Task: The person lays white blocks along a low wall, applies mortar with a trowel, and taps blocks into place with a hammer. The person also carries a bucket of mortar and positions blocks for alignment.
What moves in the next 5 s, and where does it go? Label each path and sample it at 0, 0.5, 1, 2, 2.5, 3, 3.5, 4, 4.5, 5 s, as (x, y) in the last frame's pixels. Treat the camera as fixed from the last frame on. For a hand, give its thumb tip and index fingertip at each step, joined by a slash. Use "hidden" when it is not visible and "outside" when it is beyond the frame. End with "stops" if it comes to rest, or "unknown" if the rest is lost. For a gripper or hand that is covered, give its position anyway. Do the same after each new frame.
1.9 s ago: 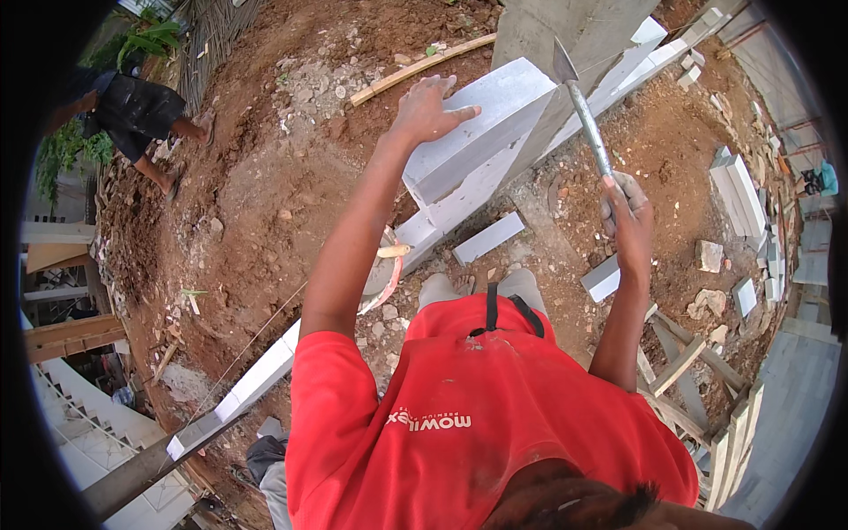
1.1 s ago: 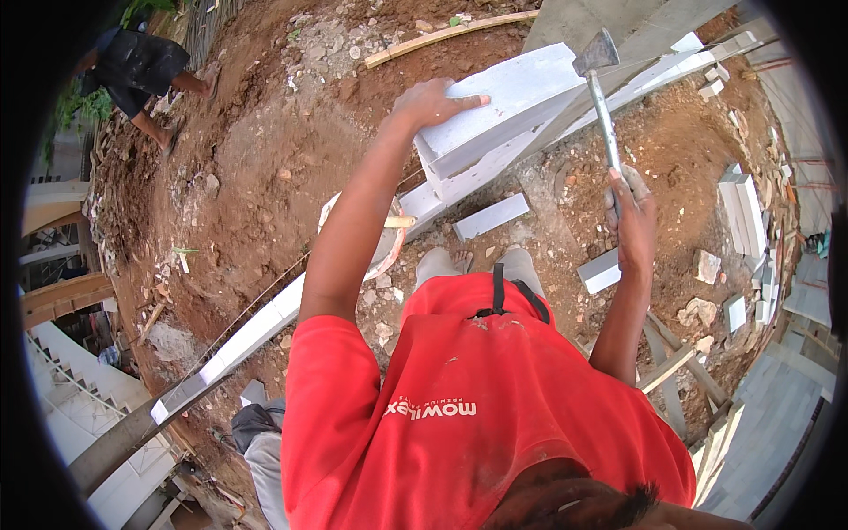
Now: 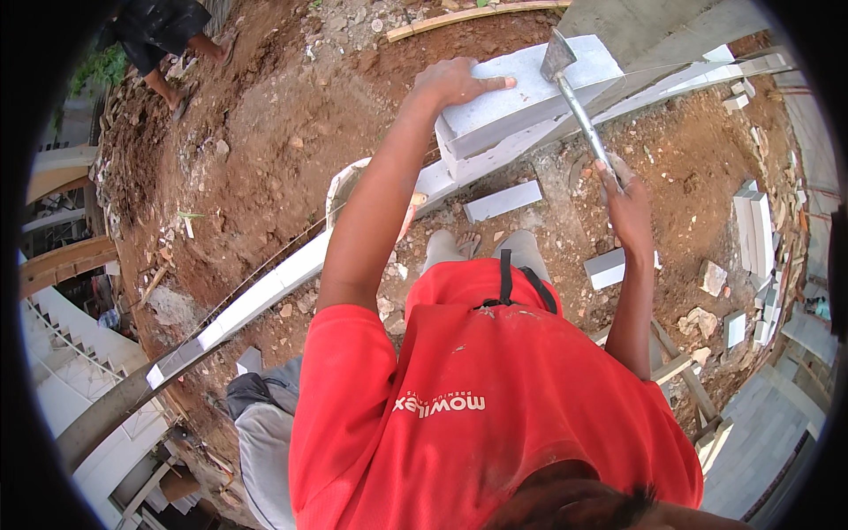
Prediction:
metal-handled hatchet hammer: (579, 111) (591, 102) (585, 104) (473, 48) (479, 46) (498, 58) (476, 49) outside (614, 98) (644, 175)
left hand: (516, 93)/(470, 69) (519, 98)/(470, 76) (480, 93)/(453, 78) (479, 162)/(444, 116) (479, 163)/(445, 119) (477, 166)/(445, 121) (476, 164)/(443, 122) (471, 167)/(440, 126) (476, 168)/(449, 124) (467, 168)/(438, 126)
right hand: (600, 168)/(604, 164) (604, 163)/(603, 155) (609, 162)/(612, 154) (508, 32)/(500, 30) (507, 27)/(515, 27) (503, 34)/(518, 29) (510, 37)/(508, 34) (567, 43)/(569, 44) (620, 156)/(622, 159) (609, 186)/(610, 198)

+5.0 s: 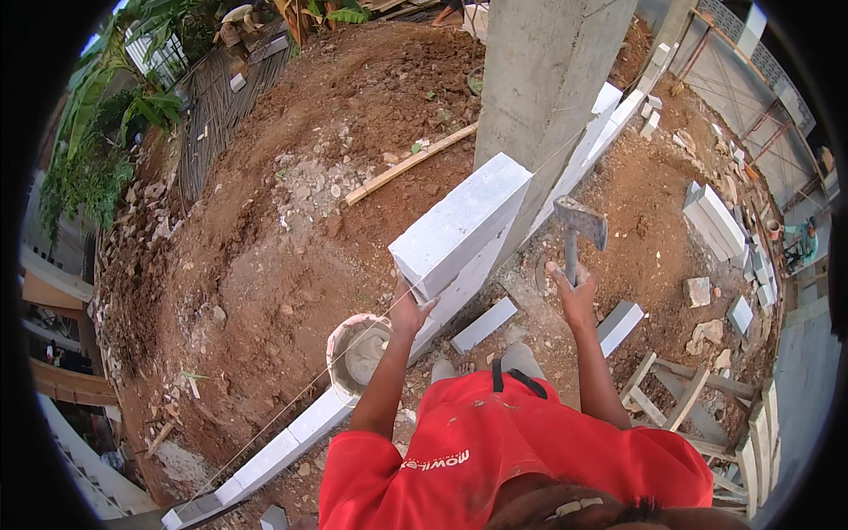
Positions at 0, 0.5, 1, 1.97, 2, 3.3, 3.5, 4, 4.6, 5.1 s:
metal-handled hatchet hammer: (574, 242) (562, 371) (559, 405) (590, 381) (593, 379) (623, 310) (624, 305) (620, 299) (609, 308) (609, 307)
left hand: (437, 301)/(403, 273) (473, 341)/(466, 335) (490, 170)/(482, 152) (475, 178)/(455, 164) (475, 179)/(456, 165) (453, 181)/(428, 183) (451, 180)/(433, 181) (448, 182)/(440, 184) stops
right hand: (549, 267)/(556, 276) (553, 380)/(557, 386) (549, 410)/(549, 416) (587, 383)/(590, 390) (588, 382)/(590, 388) (626, 316)/(627, 319) (627, 311)/(628, 316) (623, 307)/(627, 311) (613, 314)/(615, 317) (612, 318)/(613, 317)

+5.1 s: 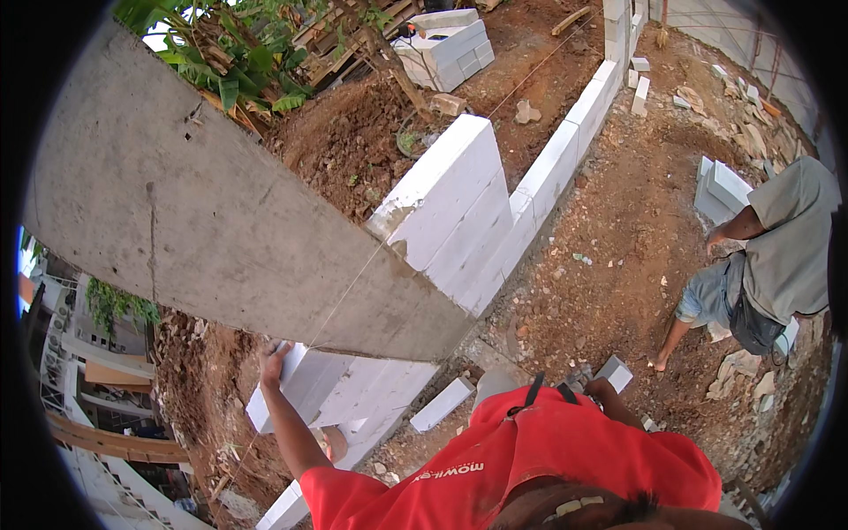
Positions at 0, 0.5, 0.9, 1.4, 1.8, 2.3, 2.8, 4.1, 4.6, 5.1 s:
metal-handled hatchet hammer: (579, 380) (578, 380) (580, 381) (580, 381) (580, 381) (581, 381) (578, 386) (559, 431) (555, 432) (552, 433)
left hand: (290, 343)/(289, 344) (290, 345)/(289, 345) (290, 344)/(289, 343) (290, 344)/(288, 342) (291, 344)/(290, 343) (290, 344)/(289, 343) (288, 344)/(286, 343) (298, 333)/(289, 326) stops
right hand: (580, 395)/(585, 391) (582, 390)/(586, 389) (583, 397)/(585, 394) (584, 395)/(587, 394) (584, 391)/(587, 393) (584, 391)/(587, 393) (578, 394)/(583, 395) (547, 439)/(547, 441) (539, 441)/(539, 443) (552, 438)/(551, 442)

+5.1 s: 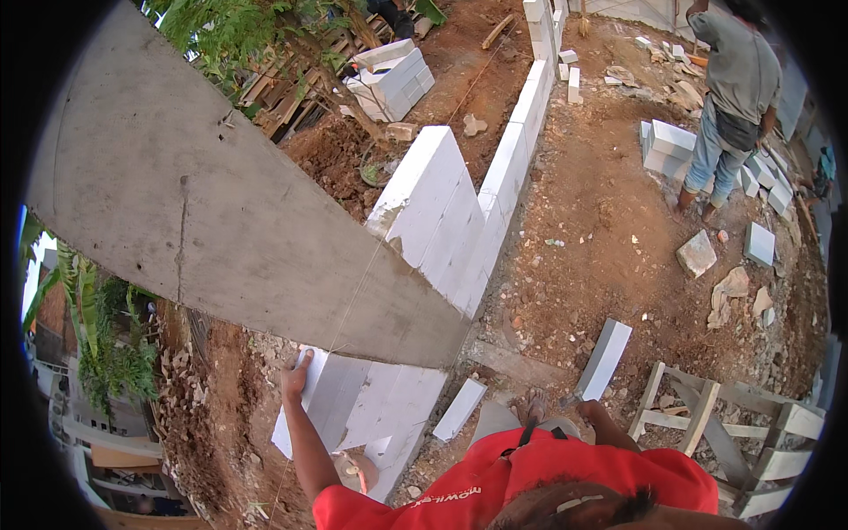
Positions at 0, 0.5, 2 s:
metal-handled hatchet hammer: (570, 401) (575, 397) (373, 393)
left hand: (303, 353)/(295, 357) (303, 359)/(292, 364) (298, 426)/(298, 416)
right hand: (572, 406)/(573, 411) (574, 405)/(572, 411) (397, 428)/(405, 431)

